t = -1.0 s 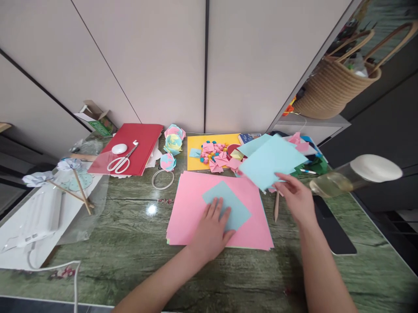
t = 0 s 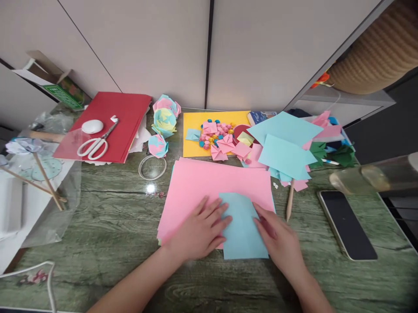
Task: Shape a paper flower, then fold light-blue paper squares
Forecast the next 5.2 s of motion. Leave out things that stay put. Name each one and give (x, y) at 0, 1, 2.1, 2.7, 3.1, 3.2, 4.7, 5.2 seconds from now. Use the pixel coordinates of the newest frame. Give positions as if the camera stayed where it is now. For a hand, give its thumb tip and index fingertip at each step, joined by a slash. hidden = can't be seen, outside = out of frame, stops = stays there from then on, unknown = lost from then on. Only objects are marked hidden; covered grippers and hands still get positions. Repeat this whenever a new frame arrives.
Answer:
light-blue paper square: (242, 227) (233, 228) (231, 233) stops
left hand: (226, 242)/(233, 220) (225, 232)/(229, 207) (224, 234)/(229, 210) (223, 233)/(230, 210) (224, 233)/(229, 210) (224, 234)/(229, 209) (221, 219)/(225, 202) (224, 230)/(224, 202)
right hand: (258, 222)/(252, 206) (257, 237)/(234, 226) (247, 244)/(232, 233) (247, 243)/(232, 233) (246, 243)/(232, 232) (246, 243)/(232, 232) (242, 246)/(229, 230) (243, 246)/(230, 231)

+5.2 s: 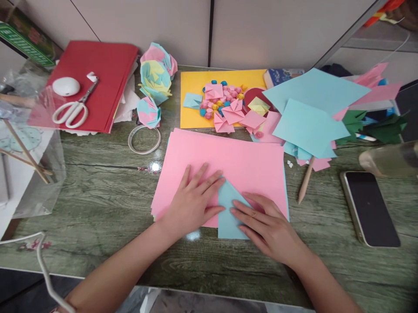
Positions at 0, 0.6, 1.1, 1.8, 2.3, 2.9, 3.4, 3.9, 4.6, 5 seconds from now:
left hand: (226, 210)/(227, 180) (225, 216)/(230, 189) (225, 214)/(229, 189) (225, 214)/(228, 188) (226, 215)/(225, 178) unknown

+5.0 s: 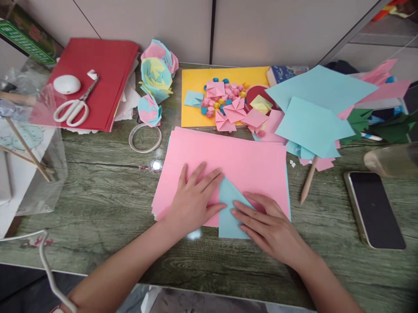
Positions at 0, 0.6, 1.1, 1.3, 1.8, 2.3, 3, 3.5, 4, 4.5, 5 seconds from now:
light-blue paper square: (231, 211) (231, 212) (231, 212) (231, 212) (231, 211) (231, 211) (238, 216) (238, 223) (235, 222) (234, 221) (240, 218)
right hand: (246, 228)/(233, 212) (245, 227)/(232, 212) (246, 227)/(232, 211) (246, 227)/(232, 211) (246, 227)/(232, 211) (245, 227)/(233, 211) (253, 227)/(242, 211) (236, 203)/(226, 192) (237, 210)/(226, 200) (237, 211)/(225, 201) (237, 187)/(223, 179)

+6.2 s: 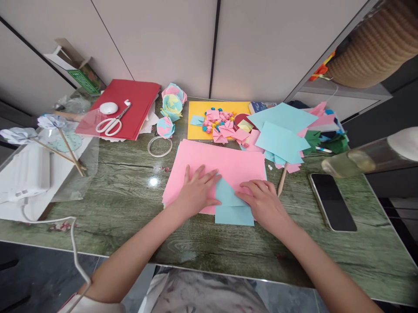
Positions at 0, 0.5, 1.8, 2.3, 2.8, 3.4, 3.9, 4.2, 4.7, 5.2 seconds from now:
light-blue paper square: (231, 204) (232, 204) (232, 205) (233, 205) (233, 204) (233, 208) (261, 182) (243, 186) (226, 193) (223, 184)
left hand: (220, 204)/(223, 177) (221, 204)/(223, 176) (224, 195)/(228, 179) (220, 178)/(221, 174) (220, 170)/(220, 174) (227, 185)/(223, 180) (227, 171)/(222, 172) (212, 166)/(218, 157) (218, 190)/(229, 181) (218, 184)/(227, 177)
right hand: (248, 199)/(236, 194) (268, 216)/(251, 210) (268, 217)/(251, 211) (263, 217)/(251, 211) (264, 218)/(251, 211) (264, 218)/(252, 212) (261, 200)/(260, 185) (259, 201)/(251, 195) (243, 206)/(237, 202) (234, 186)/(233, 185)

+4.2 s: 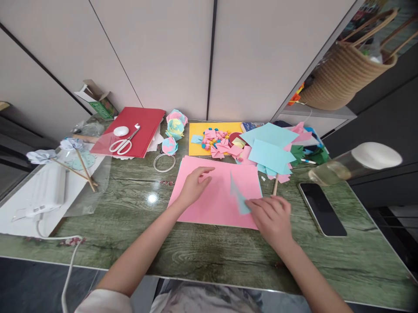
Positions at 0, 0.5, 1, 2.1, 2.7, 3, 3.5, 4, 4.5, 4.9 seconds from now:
light-blue paper square: (239, 196) (224, 203) (222, 195) (226, 193) (227, 193) (227, 194) (225, 194) (222, 192) (215, 190) (211, 191)
smartphone: (322, 209) (322, 209) (322, 209) hidden (307, 198) stops
left hand: (211, 178)/(216, 170) (217, 200)/(227, 191) (217, 194)/(225, 188) (219, 202)/(225, 193) unknown
right hand: (253, 208)/(246, 203) (240, 215)/(235, 211) (232, 196)/(231, 195) unknown

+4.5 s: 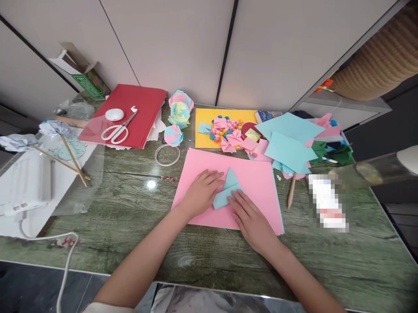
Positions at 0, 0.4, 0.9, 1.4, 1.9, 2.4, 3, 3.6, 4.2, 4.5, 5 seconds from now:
light-blue paper square: (227, 190) (222, 191) (228, 188) (228, 188) (235, 189) stops
left hand: (218, 189)/(228, 183) (221, 194)/(229, 186) (228, 198)/(226, 182) (230, 199)/(226, 181) (225, 194)/(226, 181) (219, 189)/(220, 179) stops
right hand: (235, 215)/(227, 198) (234, 212)/(223, 200) (249, 209)/(234, 197) (353, 240)/(358, 237) (354, 238)/(360, 234) (344, 213)/(346, 207) (336, 202)/(342, 196) (349, 208)/(354, 202) (341, 207)/(345, 201) (342, 207)/(345, 201) (339, 205)/(340, 198)

